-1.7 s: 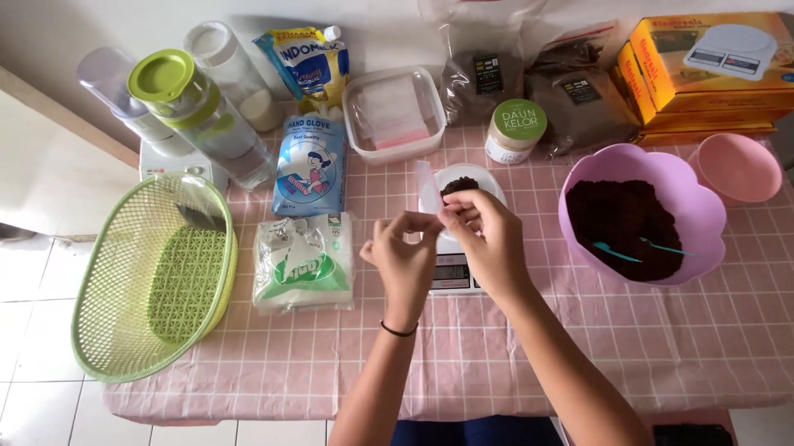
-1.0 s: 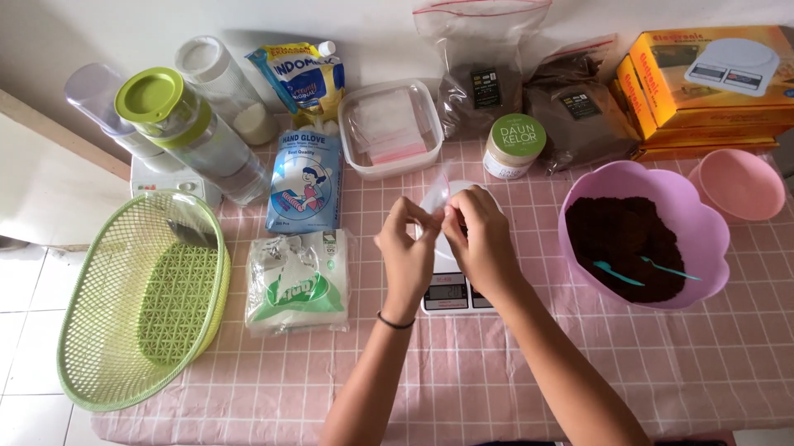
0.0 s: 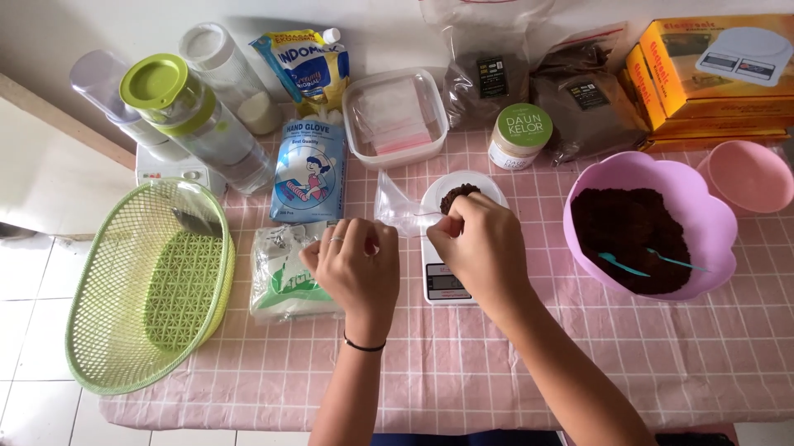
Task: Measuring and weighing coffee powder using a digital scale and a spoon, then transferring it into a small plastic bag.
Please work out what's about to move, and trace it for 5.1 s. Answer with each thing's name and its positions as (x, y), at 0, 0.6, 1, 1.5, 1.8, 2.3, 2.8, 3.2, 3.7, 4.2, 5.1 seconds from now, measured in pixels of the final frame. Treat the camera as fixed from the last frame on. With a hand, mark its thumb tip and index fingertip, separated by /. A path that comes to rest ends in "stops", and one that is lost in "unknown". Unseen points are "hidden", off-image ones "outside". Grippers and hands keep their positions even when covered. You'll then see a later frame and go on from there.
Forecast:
small clear zip bag: (401, 208) (397, 216) (396, 207) (401, 242) (402, 248) (405, 251) (400, 250) (395, 243) (397, 236) (405, 233) (416, 235)
left hand: (371, 232)/(377, 252) (367, 232)/(371, 234) (404, 234)/(414, 224) (424, 262)/(416, 214) (413, 260)/(411, 226) (417, 268)/(414, 219) (413, 261)/(412, 226) (418, 257)/(403, 217) (426, 256)/(397, 209) (433, 248)/(412, 204) (448, 251)/(427, 204)
right hand: (449, 222)/(458, 238) (433, 212)/(431, 221) (434, 236)/(405, 215) (427, 242)/(405, 260) (409, 264)/(409, 241) (404, 272)/(402, 232) (411, 261)/(420, 242) (472, 220)/(480, 185) (453, 234)/(493, 171) (451, 255)/(473, 164) (457, 247)/(440, 162)

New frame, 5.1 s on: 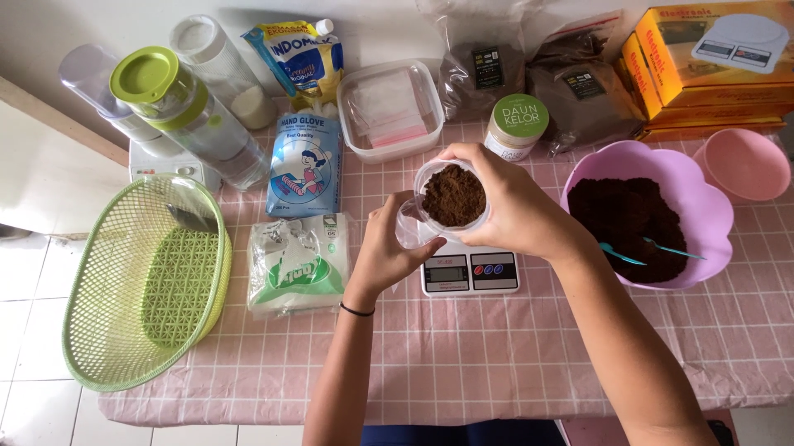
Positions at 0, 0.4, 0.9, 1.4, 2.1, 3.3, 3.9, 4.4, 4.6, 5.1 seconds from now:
clear round plastic cup: (453, 195) (449, 198) (450, 197) (447, 198) (447, 202) (445, 206) stops
right hand: (454, 237)/(436, 151) (453, 236)/(425, 156) (459, 235)/(427, 151) (457, 234)/(423, 156) (457, 233)/(422, 162) (454, 236)/(415, 173) stops

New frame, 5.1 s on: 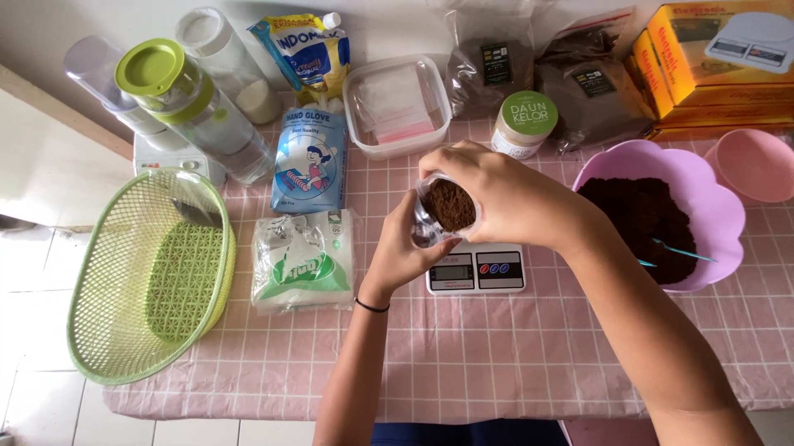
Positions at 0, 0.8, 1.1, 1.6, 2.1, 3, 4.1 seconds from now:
clear round plastic cup: (449, 204) (447, 200) (445, 202) (447, 195) (451, 188) (450, 192) (452, 200)
left hand: (455, 242)/(437, 194) (457, 238)/(440, 194) (456, 236)/(436, 187) (459, 230)/(437, 185) (459, 230)/(435, 179) (461, 226)/(437, 174) (466, 229)/(440, 187)
right hand: (462, 235)/(418, 171) (459, 235)/(414, 165) (462, 235)/(413, 168) (465, 227)/(412, 159) (469, 226)/(419, 148) (468, 221)/(417, 157) (478, 214)/(422, 176)

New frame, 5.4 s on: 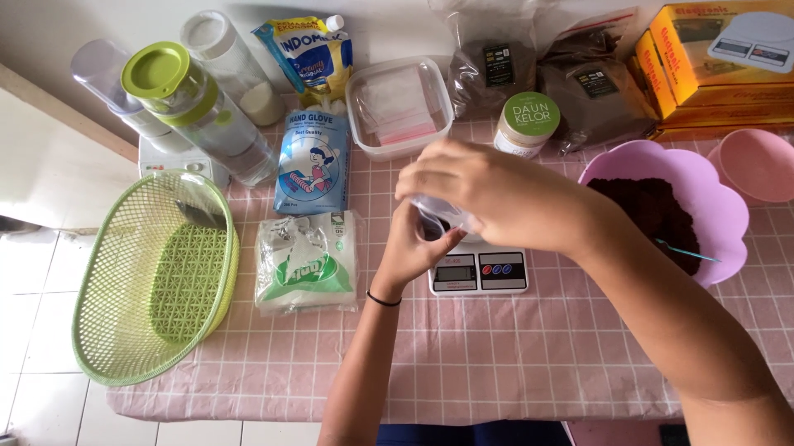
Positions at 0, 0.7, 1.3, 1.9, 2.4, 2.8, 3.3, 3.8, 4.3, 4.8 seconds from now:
small clear zip bag: (432, 227) (430, 233) (434, 219) (421, 213) (428, 200) (445, 205) (449, 211) (447, 213) (439, 214) (439, 215)
clear round plastic cup: (449, 211) (443, 221) (458, 199) (492, 200) (487, 202) (479, 197) stops
left hand: (465, 226)/(445, 208) (464, 227)/(451, 210) (467, 225)/(446, 188) (450, 219)/(414, 156) (452, 212)/(393, 148) (449, 227)/(410, 149) (420, 188)/(394, 144) (441, 196)/(427, 170) (419, 184)/(423, 186) (421, 187)/(425, 188)
right hand: (465, 212)/(404, 200) (454, 222)/(398, 211) (481, 199)/(408, 175) (464, 226)/(516, 169) (461, 244)/(529, 166) (468, 194)/(469, 200) (482, 190)/(481, 201) (452, 200)/(450, 198) (446, 199)/(448, 197) (443, 198)/(447, 192)

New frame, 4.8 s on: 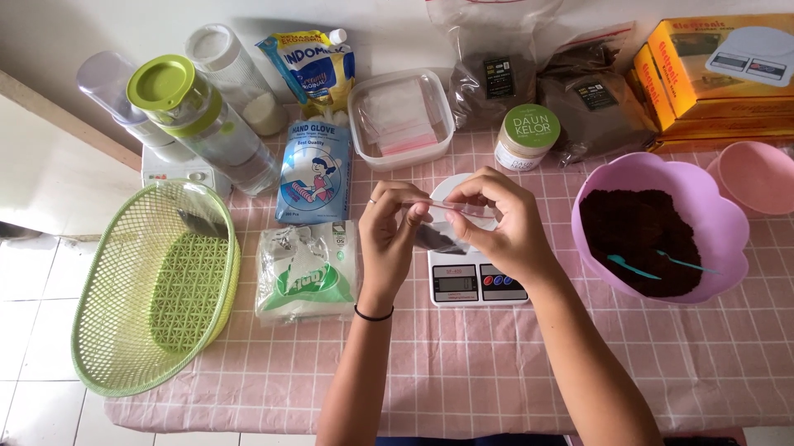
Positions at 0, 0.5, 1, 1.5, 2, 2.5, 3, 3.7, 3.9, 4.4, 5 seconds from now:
small clear zip bag: (440, 228) (443, 234) (425, 228) (420, 228) (429, 227) (438, 227) (439, 228) (448, 229) stops
left hand: (423, 201)/(426, 202) (439, 206)/(439, 209) (414, 199)/(412, 207) (398, 196)/(398, 206) (396, 193)/(398, 192) (407, 227)/(424, 213) (419, 211)/(425, 216) (441, 210)/(446, 214) (427, 202)/(433, 209) (445, 209)/(444, 212) (440, 208)/(437, 215)
right hand: (445, 212)/(448, 205) (444, 211)/(445, 214) (436, 210)/(438, 216) (447, 214)/(453, 219) (463, 205)/(463, 219) (464, 203)/(467, 190) (459, 191)/(461, 193) (440, 212)/(455, 209) (446, 204)/(450, 210) (451, 221)/(474, 220) (455, 197)/(455, 207)

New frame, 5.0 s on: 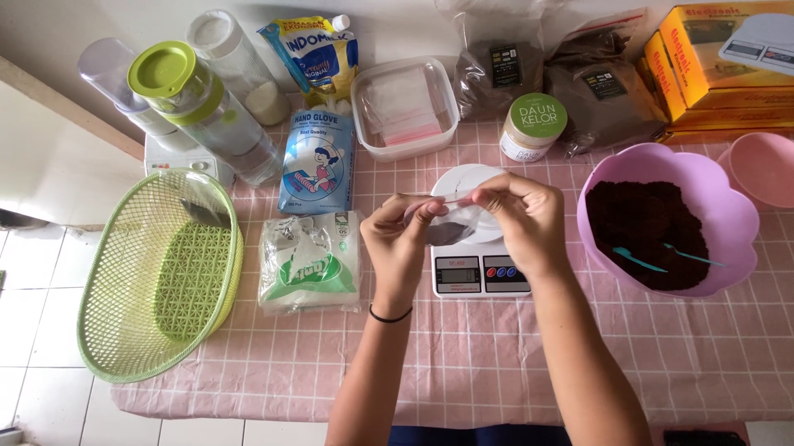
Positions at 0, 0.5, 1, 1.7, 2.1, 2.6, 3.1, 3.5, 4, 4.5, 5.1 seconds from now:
small clear zip bag: (454, 219) (449, 210) (446, 212) (443, 214) (450, 231) (435, 236) (425, 211) (461, 209) (423, 222) (234, 186) (207, 208)
left hand: (443, 198)/(441, 206) (433, 195)/(431, 197) (416, 195)/(420, 196) (425, 195)/(429, 193) (443, 207)/(440, 207) (409, 228)/(414, 237) (400, 188)/(410, 197) (350, 172)/(394, 188) (415, 204)/(413, 207) (210, 175)/(218, 176) (193, 199)/(196, 200)
right hand: (459, 187)/(459, 197) (438, 230)/(448, 179) (446, 216)/(435, 197) (453, 200)/(451, 188) (445, 207)/(454, 210) (467, 207)/(477, 207) (428, 226)/(427, 193) (496, 161)/(485, 168) (425, 176)/(416, 184) (387, 196)/(381, 178) (360, 199)/(348, 204)

